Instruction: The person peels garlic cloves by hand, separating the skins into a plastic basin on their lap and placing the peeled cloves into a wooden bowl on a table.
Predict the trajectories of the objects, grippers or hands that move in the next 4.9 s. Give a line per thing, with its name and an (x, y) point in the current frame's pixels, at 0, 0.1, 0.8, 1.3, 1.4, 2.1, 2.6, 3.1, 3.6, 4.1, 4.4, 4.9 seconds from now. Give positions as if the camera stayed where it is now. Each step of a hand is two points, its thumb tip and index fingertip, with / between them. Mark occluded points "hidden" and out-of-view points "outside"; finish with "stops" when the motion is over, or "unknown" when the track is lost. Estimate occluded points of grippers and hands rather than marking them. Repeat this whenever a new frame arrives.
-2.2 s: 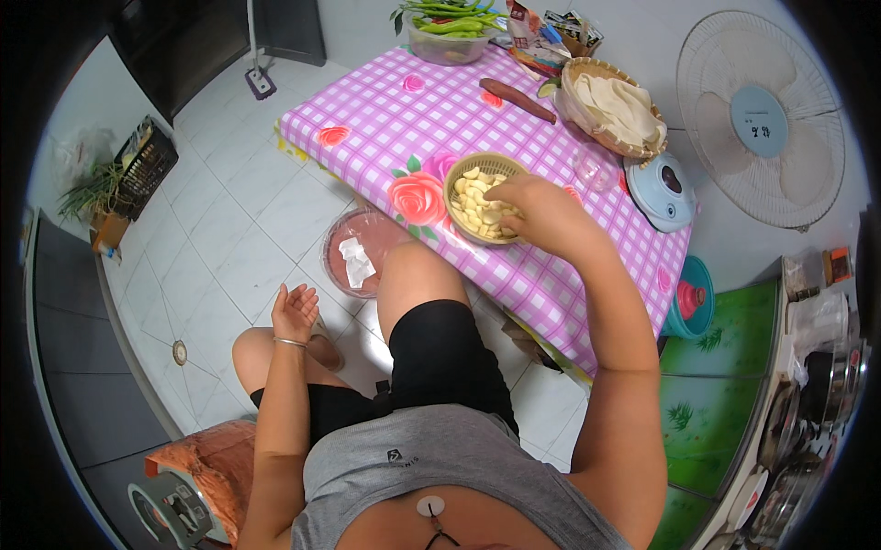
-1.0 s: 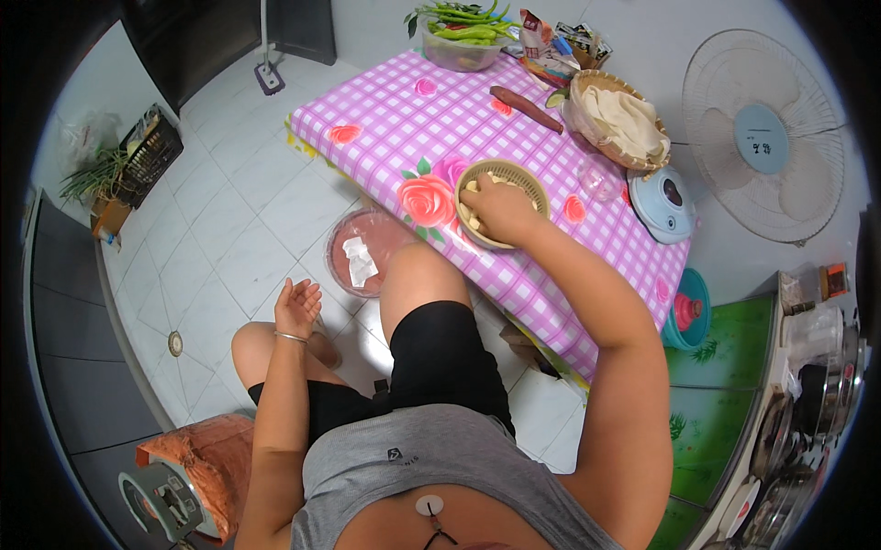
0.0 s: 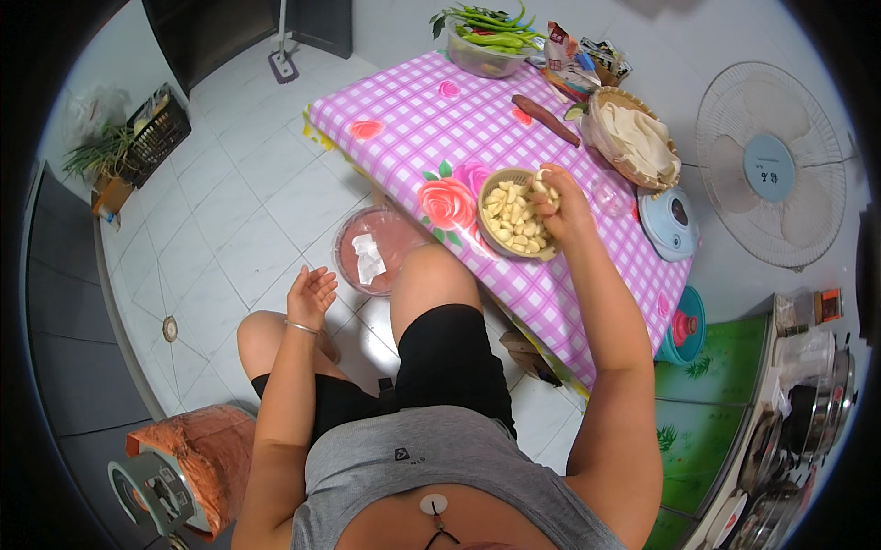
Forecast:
handful of peeled garlic cloves: (545, 190) (549, 188) (347, 257) (331, 267) (327, 269) (316, 279) (335, 267) (340, 263) (345, 259) (355, 253) (342, 252) (352, 252)
left hand: (304, 266)/(323, 271) (304, 266)/(323, 271) (306, 261)/(328, 255) (307, 257)/(327, 240) (305, 255)/(324, 239) (309, 254)/(320, 240) (318, 250)/(329, 240) (330, 263)/(339, 251) (330, 246)/(336, 235) (340, 238)/(344, 233) (329, 243)/(334, 234) (335, 239)/(340, 232)
right hand: (545, 173)/(544, 168) (548, 169)/(546, 165) (348, 235)/(344, 237) (336, 246)/(328, 247) (333, 248)/(323, 249) (300, 284)/(296, 254) (266, 218)/(264, 170) (223, 252)/(233, 264) (322, 223)/(320, 225) (362, 266)/(352, 242) (345, 267)/(336, 242) (350, 254)/(346, 245)

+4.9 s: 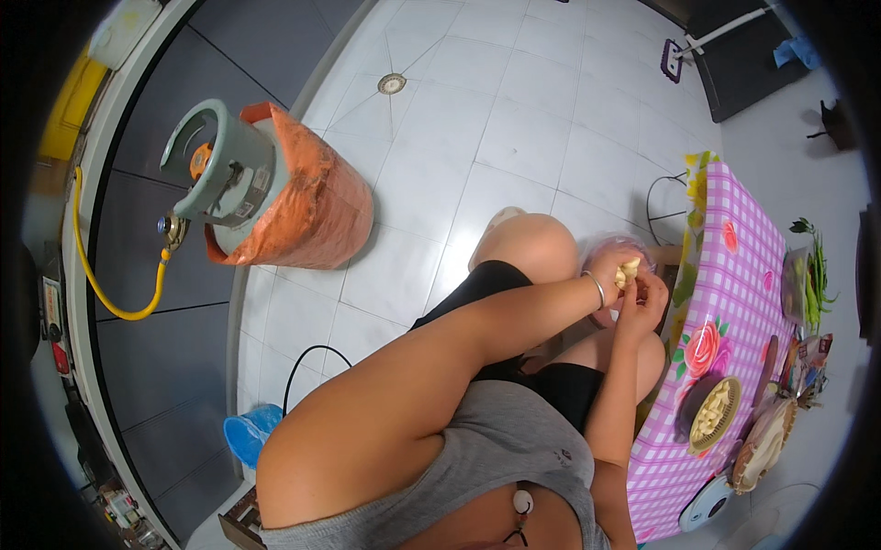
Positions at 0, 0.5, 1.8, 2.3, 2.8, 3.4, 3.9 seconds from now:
handful of peeled garlic cloves: (626, 274) (649, 285) (662, 298) (666, 299) (630, 261) (617, 255) (620, 261)
left hand: (632, 252)/(638, 252) (647, 264)/(650, 267) (663, 277)/(667, 276) (664, 277)/(670, 278) (632, 238)/(649, 243) (618, 232)/(636, 239) (624, 239)/(642, 247)
right hand: (633, 281)/(641, 274) (661, 297)/(662, 288) (671, 308)/(660, 307) (677, 314)/(667, 308) (656, 299)/(654, 293) (635, 283)/(634, 278) (622, 281)/(629, 279)

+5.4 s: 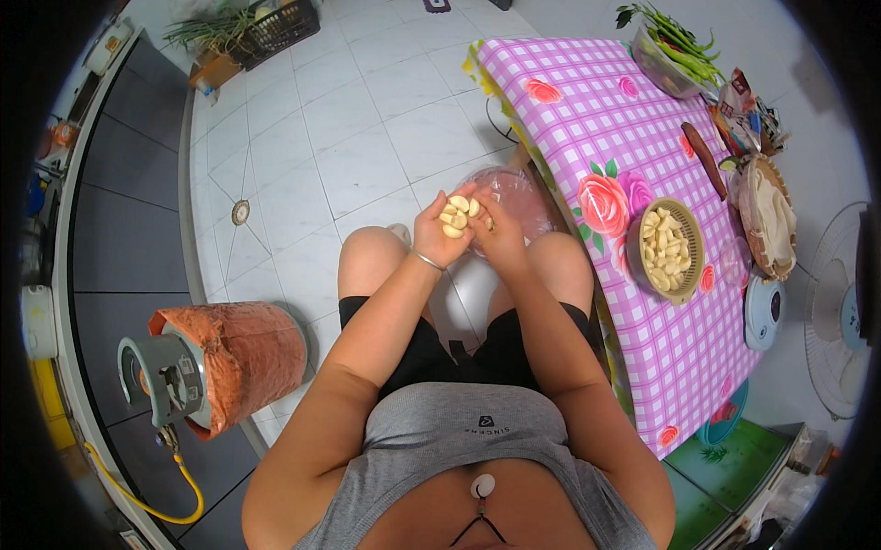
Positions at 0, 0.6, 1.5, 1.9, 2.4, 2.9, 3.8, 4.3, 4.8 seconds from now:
handful of peeled garlic cloves: (458, 214) (453, 216) (453, 220) (450, 217) (452, 214) (452, 216) (467, 238) hidden hidden
left hand: (442, 189)/(475, 185) (441, 189)/(475, 185) (444, 190)/(477, 188) (439, 188)/(473, 184) (439, 185)/(474, 181) (440, 186)/(475, 182) (459, 203)/(476, 198) (675, 221)/(676, 204) (665, 193)/(660, 210)
right hand: (477, 218)/(478, 201) (483, 209)/(478, 207) (475, 220)/(474, 215) (481, 219)/(479, 208) (522, 196)/(507, 189) (460, 232)/(461, 218) (469, 212)/(461, 210) (652, 220)/(641, 207) (698, 230)/(684, 219)

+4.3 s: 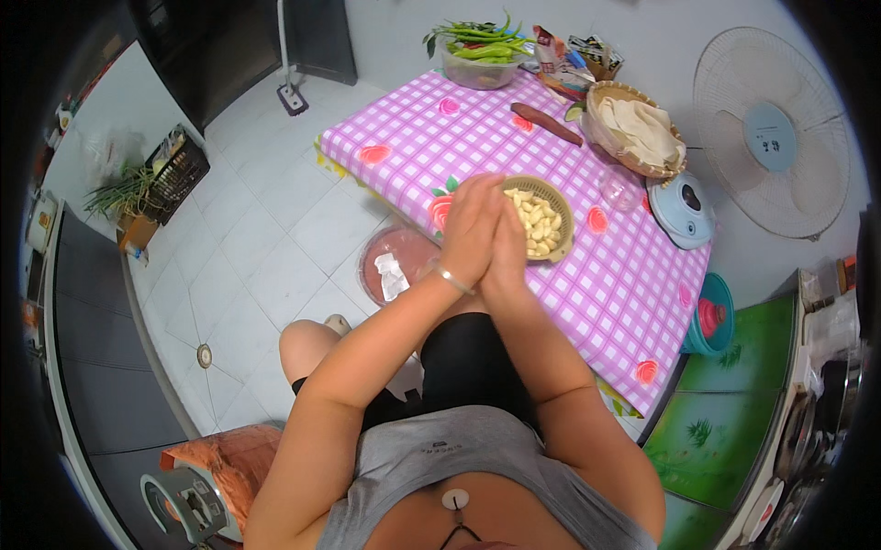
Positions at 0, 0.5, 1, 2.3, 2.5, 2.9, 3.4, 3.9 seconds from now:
olive plastic colander of garlic: (533, 220) (533, 220) (523, 218) (550, 150) stops
left hand: (489, 196)/(496, 181) (487, 178)/(503, 192) (454, 215)/(466, 222) (303, 334)/(281, 314) (313, 336)/(294, 309) (319, 371)/(331, 339) (306, 355)/(327, 330) (326, 389)/(343, 368)
right hand: (487, 206)/(472, 202) (546, 186)/(530, 186) (550, 217)/(554, 200) (574, 185)/(572, 181) (535, 270)/(532, 252) (566, 341)/(552, 327) (578, 348)/(576, 346) (575, 355)/(570, 351)

